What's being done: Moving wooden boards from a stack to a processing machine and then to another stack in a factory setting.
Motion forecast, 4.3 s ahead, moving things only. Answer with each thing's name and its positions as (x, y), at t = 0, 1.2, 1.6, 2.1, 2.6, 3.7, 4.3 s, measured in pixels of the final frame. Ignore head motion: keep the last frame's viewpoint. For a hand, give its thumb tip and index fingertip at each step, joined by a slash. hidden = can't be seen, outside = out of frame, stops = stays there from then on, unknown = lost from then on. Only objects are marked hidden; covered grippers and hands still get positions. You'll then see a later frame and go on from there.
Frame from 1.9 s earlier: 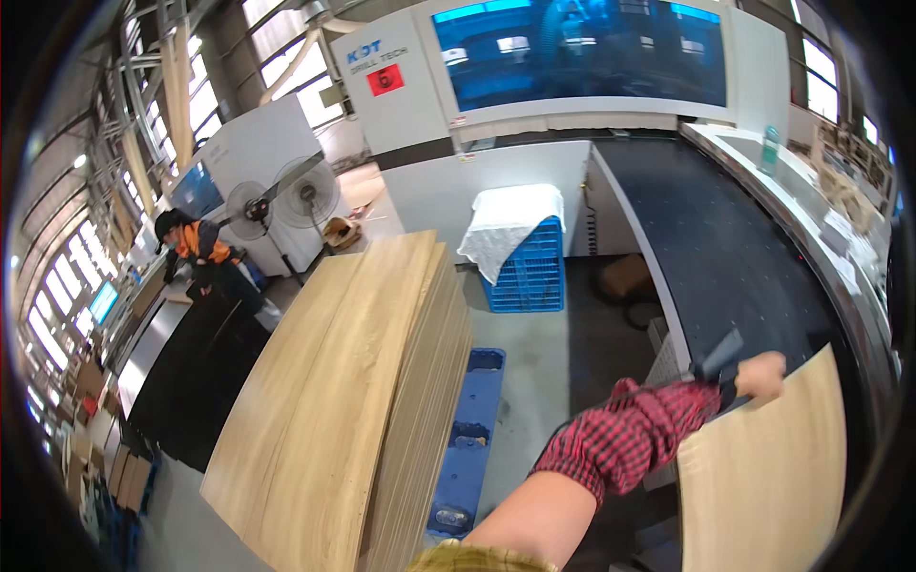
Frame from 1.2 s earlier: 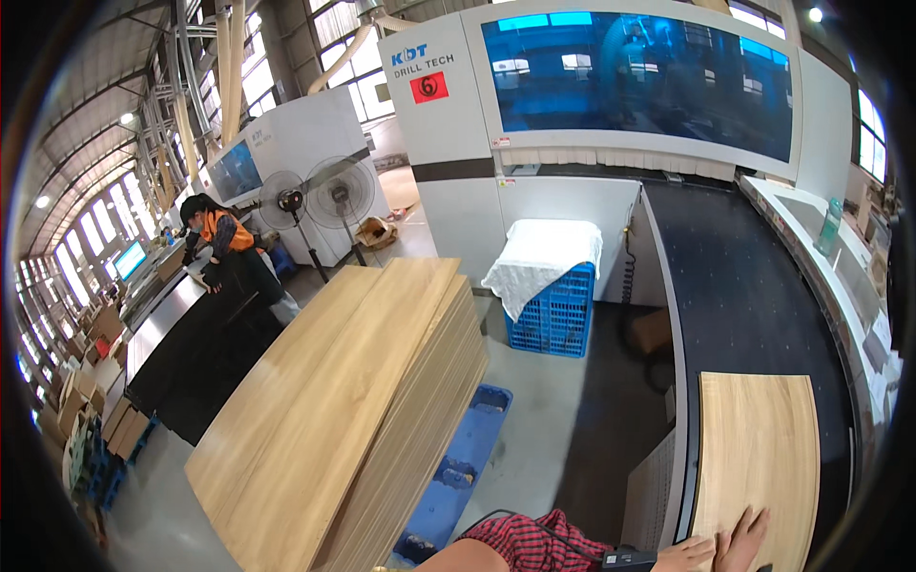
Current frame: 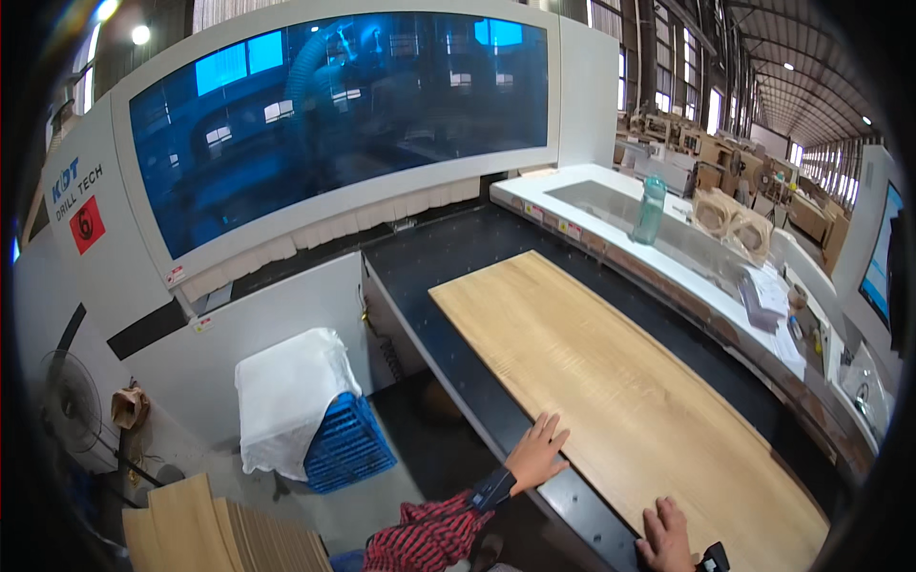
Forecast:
light oak wooden board: (633, 396) (570, 288) (560, 285) (568, 291) (565, 288) (569, 291) (586, 299)
left hand: (566, 464)/(566, 432) (520, 317)/(520, 295) (518, 307)/(521, 288) unknown
right hand: (646, 540)/(653, 512) (623, 402)/(636, 378) (618, 396)/(628, 373) stops

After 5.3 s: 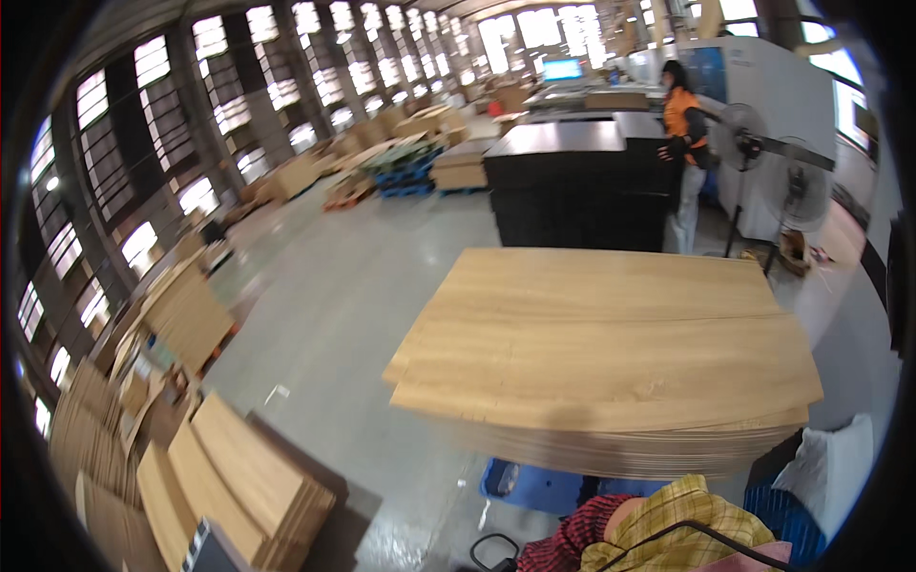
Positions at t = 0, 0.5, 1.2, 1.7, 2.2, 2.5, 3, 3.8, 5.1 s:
left hand: outside (264, 474)/(265, 469) (304, 387)/(309, 383) (322, 333)/(330, 332) (365, 298)/(373, 303) (370, 288)/(377, 292) (396, 260)/(402, 266) (447, 274)/(452, 282) (459, 272)/(465, 281)
right hand: outside (401, 498)/(404, 506) (367, 397)/(367, 404) (373, 380)/(374, 386) (376, 342)/(374, 347) (391, 314)/(391, 319) (397, 306)/(398, 310) (424, 349)/(431, 348) (450, 355)/(450, 367)

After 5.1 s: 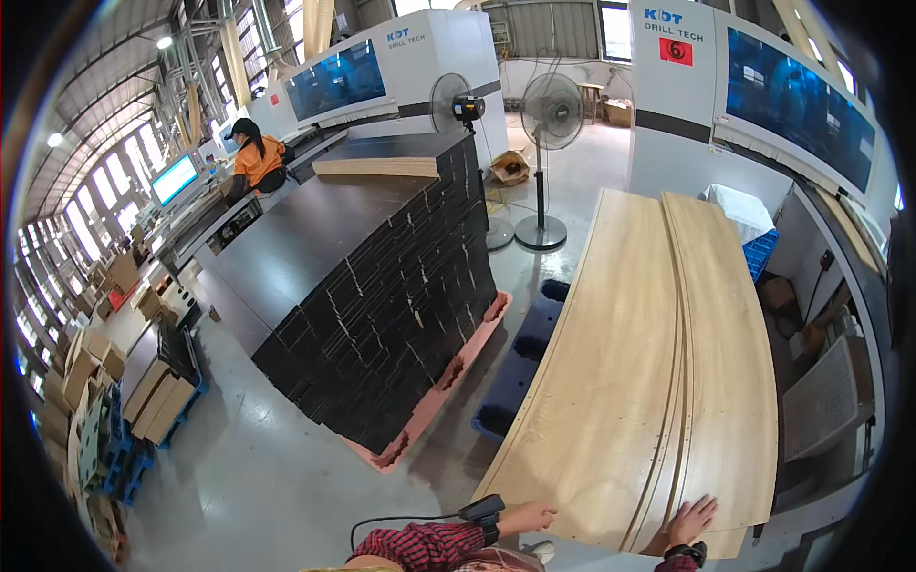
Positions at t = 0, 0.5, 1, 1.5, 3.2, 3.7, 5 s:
light oak drilled board: (730, 350) (724, 362) (719, 369) (726, 387) stops
light oak drilled board: (678, 365) (678, 365) (678, 365) (635, 365) (573, 489) (609, 425) (629, 335)
left hand: (555, 517)/(558, 512) (575, 513)/(576, 507) (600, 491)/(596, 495) (554, 534)/(548, 538) outside (488, 463)/(488, 463) (557, 427)/(555, 420)
right hand: (693, 508)/(712, 499) (620, 515)/(652, 501) (585, 529)/(576, 526) (572, 561)/(571, 553) outside outside (526, 524)/(509, 531)

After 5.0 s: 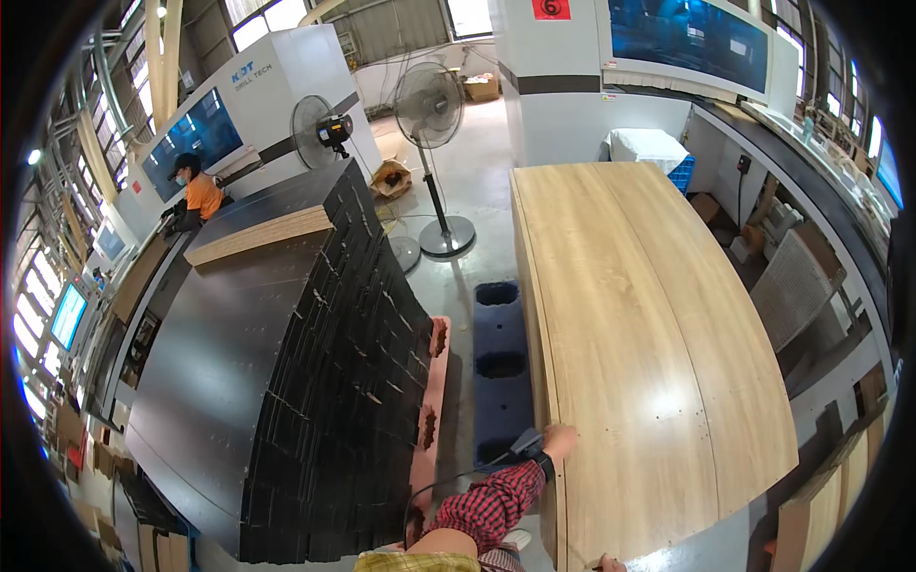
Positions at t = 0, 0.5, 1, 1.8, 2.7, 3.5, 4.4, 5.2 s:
light oak drilled board: (708, 315) (708, 315) (708, 315) (708, 315) (705, 352) (699, 321) (642, 316) (642, 316)
light oak drilled board: (608, 329) (614, 343) (615, 348) (603, 379) (546, 351) (573, 339) (533, 336) (533, 336)
left hand: (571, 447)/(565, 440) (568, 433)/(572, 430) (564, 526)/(553, 526) (551, 564)/(533, 535) (500, 522)/(497, 519) (534, 518)/(515, 527) (733, 481)/(713, 479) (738, 460)/(719, 466)
right hand: (609, 555)/(594, 567) (604, 555)/outside (641, 564)/(627, 571) (672, 567)/outside (775, 466)/(776, 465) (775, 456)/(771, 462) (759, 561)/(758, 559) (793, 458)/(789, 462)

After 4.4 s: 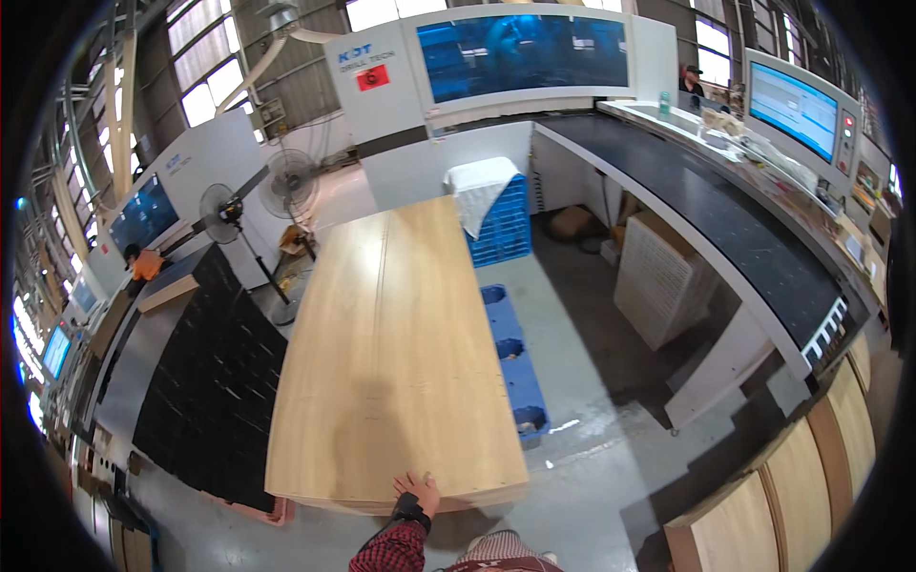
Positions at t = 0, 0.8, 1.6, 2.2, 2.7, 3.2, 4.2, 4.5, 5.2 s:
air blow gun with thin metal nozzle: hidden (530, 160) (530, 160) (530, 160) (530, 160) (530, 160) (537, 148) (542, 148) (511, 167)
left hand: (436, 479)/(414, 471) (457, 461)/(431, 463) (616, 317)/(611, 325) (586, 266)/(584, 273) (526, 236)/(526, 241) (518, 206)/(514, 212) (516, 207)/(518, 213) (514, 209)/(513, 217) (512, 159)/(505, 163)
right hand: outside (643, 473)/(639, 477) (668, 348)/(666, 353) (610, 337)/(610, 339) (565, 259)/(568, 266) (541, 181)/(542, 182) (535, 151)/(537, 152) (545, 146)/(545, 145) (499, 147)/(493, 147)

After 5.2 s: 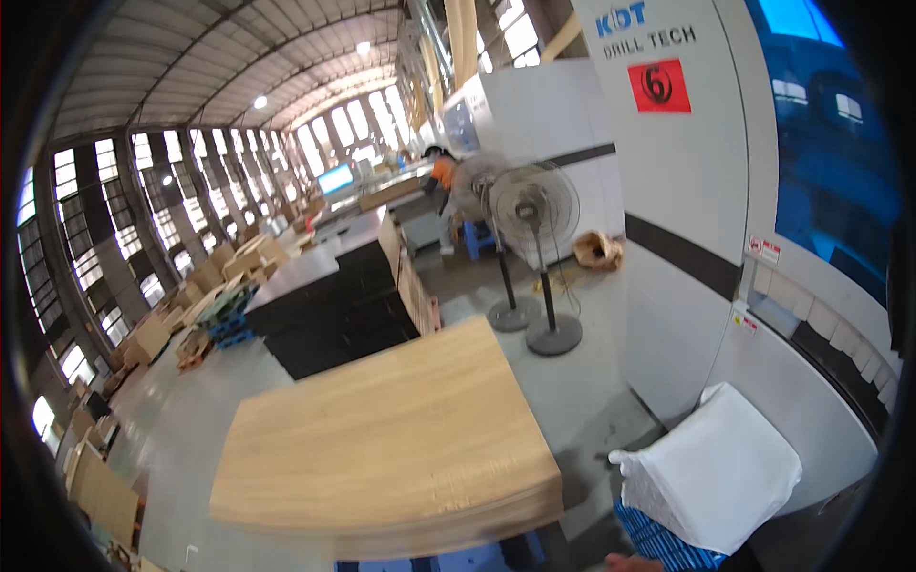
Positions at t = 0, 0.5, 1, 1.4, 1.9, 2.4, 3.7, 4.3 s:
air blow gun with thin metal nozzle: (671, 569) (422, 525) (482, 523) (409, 549) (421, 555) (425, 565) (424, 566) hidden
left hand: outside (413, 515)/(425, 531) (398, 492)/(418, 492) (354, 491)/(374, 491) (357, 500)/(374, 502) (364, 500)/(380, 502) (375, 507)/(389, 509) (370, 513)/(383, 512)
right hand: (624, 570)/(617, 556) (445, 556)/(445, 539) (488, 532)/(475, 539) (429, 561)/outside (432, 568)/outside outside outside (422, 565)/(431, 569)

